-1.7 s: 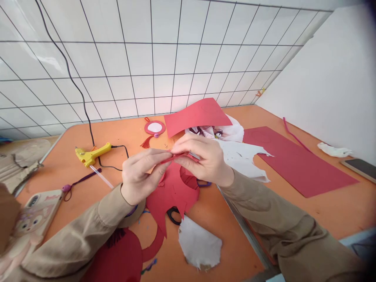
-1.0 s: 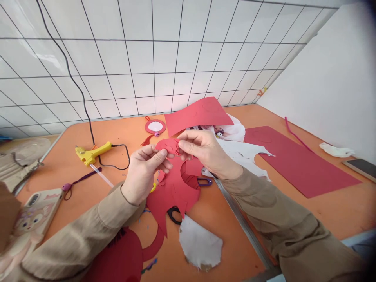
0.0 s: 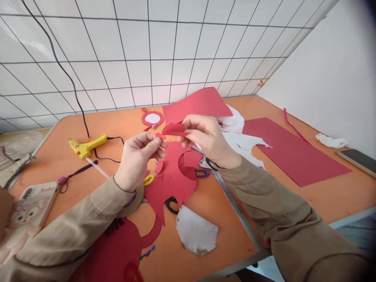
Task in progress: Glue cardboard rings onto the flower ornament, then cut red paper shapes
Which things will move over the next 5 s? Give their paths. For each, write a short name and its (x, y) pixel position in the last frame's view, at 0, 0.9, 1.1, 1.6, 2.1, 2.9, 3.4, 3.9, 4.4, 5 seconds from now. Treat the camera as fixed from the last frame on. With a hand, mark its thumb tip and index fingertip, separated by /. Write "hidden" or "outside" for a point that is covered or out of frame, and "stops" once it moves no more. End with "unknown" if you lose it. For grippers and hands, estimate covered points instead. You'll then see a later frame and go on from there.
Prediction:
small red paper piece: (173, 130) (168, 136) (167, 136) (169, 133) (168, 134) (170, 132) (169, 132) (169, 133) (168, 138) (172, 139)
left hand: (165, 138)/(161, 143) (167, 139)/(166, 143) (163, 138)/(162, 141) (169, 144)/(173, 148) (168, 143)/(173, 147) (166, 141)/(168, 144) (165, 140)/(169, 140) (163, 141)/(169, 142) (166, 147)/(178, 148) (169, 142)/(175, 146)
right hand: (183, 133)/(183, 137) (178, 131)/(176, 133) (178, 133)/(174, 137) (172, 135)/(178, 141) (173, 136)/(184, 143) (174, 137)/(180, 126) (170, 139)/(169, 131) (175, 133)/(170, 132) (173, 136)/(169, 138) (175, 134)/(175, 137)

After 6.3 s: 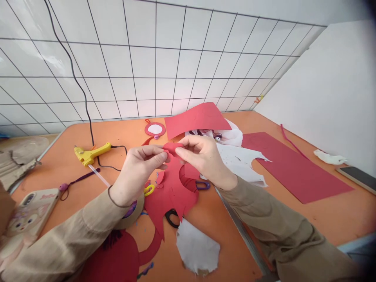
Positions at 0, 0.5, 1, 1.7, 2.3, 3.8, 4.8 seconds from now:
small red paper piece: (172, 148) (168, 147) (167, 150) (171, 150) (169, 151) (169, 155) (170, 156)
left hand: (171, 153)/(170, 156) (170, 154)/(168, 161) (168, 152)/(168, 161) (171, 153)/(168, 160) (172, 153)/(166, 160) (174, 156)/(165, 164) (172, 161)/(169, 165)
right hand: (176, 149)/(177, 154) (171, 149)/(173, 154) (167, 155)/(171, 159) (173, 153)/(176, 156) (169, 155)/(173, 159) (174, 152)/(178, 162) (173, 159)/(178, 166)

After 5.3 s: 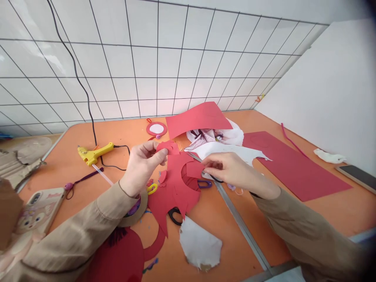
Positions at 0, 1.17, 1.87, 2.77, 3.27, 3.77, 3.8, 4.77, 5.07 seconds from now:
small red paper piece: (167, 148) (145, 174) (156, 143) (173, 158) (174, 153) (173, 156) (173, 156) (158, 143) (159, 144)
black-handled scissors: (207, 169) hidden (170, 164) (186, 142) (196, 137) (194, 139) (193, 139) (179, 159) (179, 160)
left hand: (169, 150)/(166, 155) (158, 171)/(149, 176) (161, 144)/(158, 155) (175, 159)/(169, 166) (182, 160)/(175, 167) (177, 159)/(171, 168) (178, 160)/(171, 169) (163, 142)/(163, 151) (162, 142)/(162, 152)

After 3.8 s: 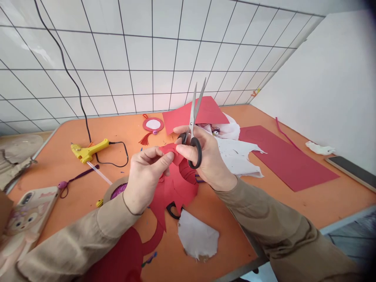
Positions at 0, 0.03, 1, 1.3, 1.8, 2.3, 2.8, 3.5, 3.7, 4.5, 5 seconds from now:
small red paper piece: (170, 150) (170, 150) (154, 137) (155, 138) (154, 138) (153, 137) (158, 140) stops
black-handled scissors: (192, 132) (190, 132) (176, 154) (176, 154) (176, 154) (176, 153) (178, 153) (178, 154) stops
left hand: (175, 154)/(168, 163) (175, 154)/(168, 164) (159, 135)/(160, 145) (158, 136)/(158, 146) (157, 136)/(156, 146) (157, 136)/(155, 147) (162, 140)/(162, 148) (163, 142)/(161, 150) stops
right hand: (173, 149)/(175, 135) (172, 150)/(175, 136) (173, 172)/(158, 156) (173, 172)/(163, 161) (172, 172)/(166, 164) (171, 173)/(170, 166) (177, 175)/(174, 167) (179, 173)/(171, 166) (179, 172)/(172, 166) (178, 174)/(173, 166) (179, 176)/(176, 169)

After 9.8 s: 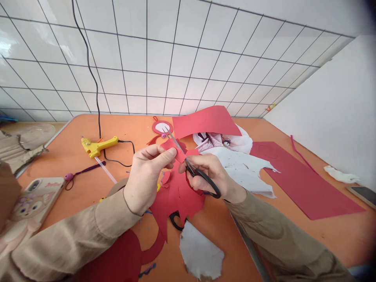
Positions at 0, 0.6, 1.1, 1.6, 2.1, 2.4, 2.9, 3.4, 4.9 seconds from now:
small red paper piece: (171, 147) (172, 147) (172, 147) (172, 147) (175, 149) (175, 149) (176, 149) (180, 153) (180, 159)
black-handled scissors: (188, 163) (189, 163) (189, 162) (190, 162) (193, 164) (193, 164) (194, 163) (200, 165) (203, 167)
left hand: (177, 149)/(173, 161) (178, 149)/(173, 161) (178, 149)/(173, 162) (178, 149)/(172, 161) (181, 152)/(175, 163) (182, 151)/(176, 162) (182, 151)/(176, 162) (187, 156)/(182, 164) (186, 163)/(185, 164)
right hand: (190, 185)/(183, 177) (190, 184)/(184, 176) (190, 184)/(185, 177) (195, 185)/(185, 177) (200, 184)/(184, 176) (203, 185)/(185, 176) (201, 186)/(187, 176) (212, 190)/(193, 178) (215, 195)/(198, 181)

